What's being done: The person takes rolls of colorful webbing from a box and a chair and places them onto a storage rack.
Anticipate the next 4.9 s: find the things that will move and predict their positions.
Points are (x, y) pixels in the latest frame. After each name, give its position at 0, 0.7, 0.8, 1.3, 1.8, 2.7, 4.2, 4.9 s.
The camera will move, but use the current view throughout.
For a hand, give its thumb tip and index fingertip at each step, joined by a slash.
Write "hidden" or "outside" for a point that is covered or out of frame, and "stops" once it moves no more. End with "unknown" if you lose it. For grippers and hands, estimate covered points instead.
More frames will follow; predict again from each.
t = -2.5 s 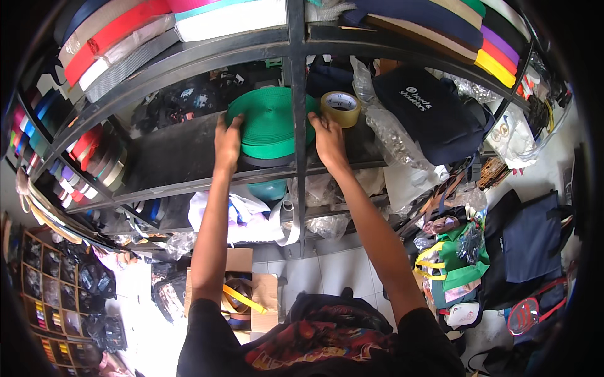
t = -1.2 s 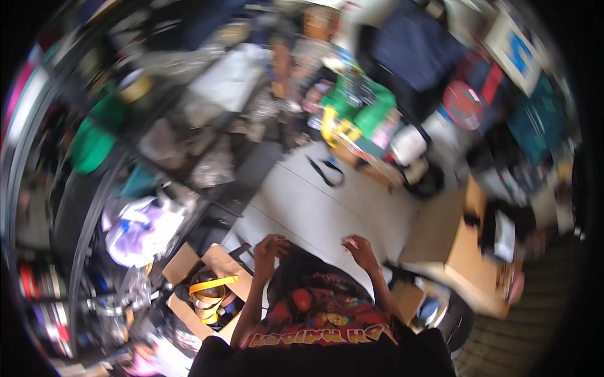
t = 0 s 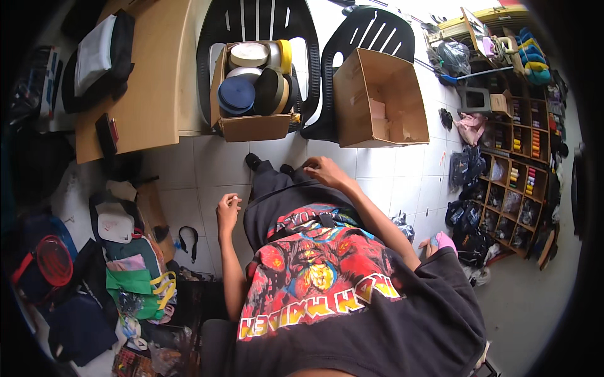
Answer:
olive webbing roll: (269, 91) (269, 91) (269, 91) (269, 91) (281, 99) (287, 101) (236, 328) (210, 371)
left hand: (237, 196)/(239, 194) (262, 173)/(260, 172) (260, 176)/(258, 175) (272, 170)/(271, 171) (275, 170)/(275, 172) (261, 177)/(260, 176) (223, 339)/(197, 343) (230, 367)/(191, 367)
right hand: (309, 170)/(309, 168) (313, 113)/(325, 102) (313, 104)/(325, 94) (293, 64)/(306, 69) (282, 100)/(298, 92) (294, 104)/(297, 90) (244, 293)/(205, 301) (216, 337)/(178, 344)

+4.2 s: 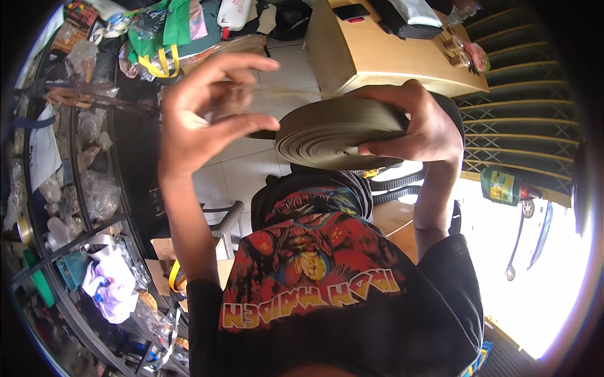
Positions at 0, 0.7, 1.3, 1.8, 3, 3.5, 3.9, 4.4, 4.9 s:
olive webbing roll: (342, 137) (276, 75) (155, 77) (92, 114) (75, 273) (75, 280) (64, 277) (61, 279) (74, 307)
left hand: (269, 112)/(261, 69) (248, 117)/(217, 43) (126, 118)/(114, 119) (81, 163)/(90, 161) (90, 294)/(90, 282) (102, 302)/(103, 297) (89, 293)/(96, 289) (88, 301)/(89, 295) (99, 330)/(94, 318)
right hand: (371, 148)/(351, 101) (320, 104)/(298, 39) (269, 24)/outside (169, 48)/(156, 28) (56, 249)/(49, 236) (57, 261)/(52, 255) (48, 253)/(44, 247) (45, 253)/(40, 252) (66, 281)/(59, 276)

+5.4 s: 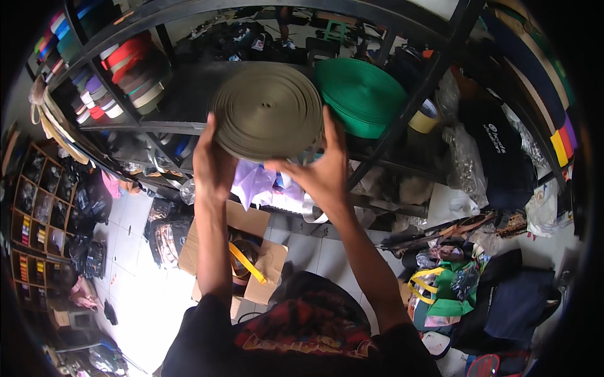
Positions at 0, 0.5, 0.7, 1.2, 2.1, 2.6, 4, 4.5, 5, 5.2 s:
left hand: (209, 117)/(231, 107) (229, 97)/(219, 97) (222, 94)/(217, 97) (224, 91)/(220, 93) (296, 282)/(301, 272) (319, 358)/(323, 352) outside outside outside (313, 367)/(312, 361)
right hand: (269, 165)/(326, 109) (254, 139)/(315, 103) (249, 136)/(305, 102) (267, 140)/(305, 116) (327, 352)/(330, 348) outside outside outside outside outside

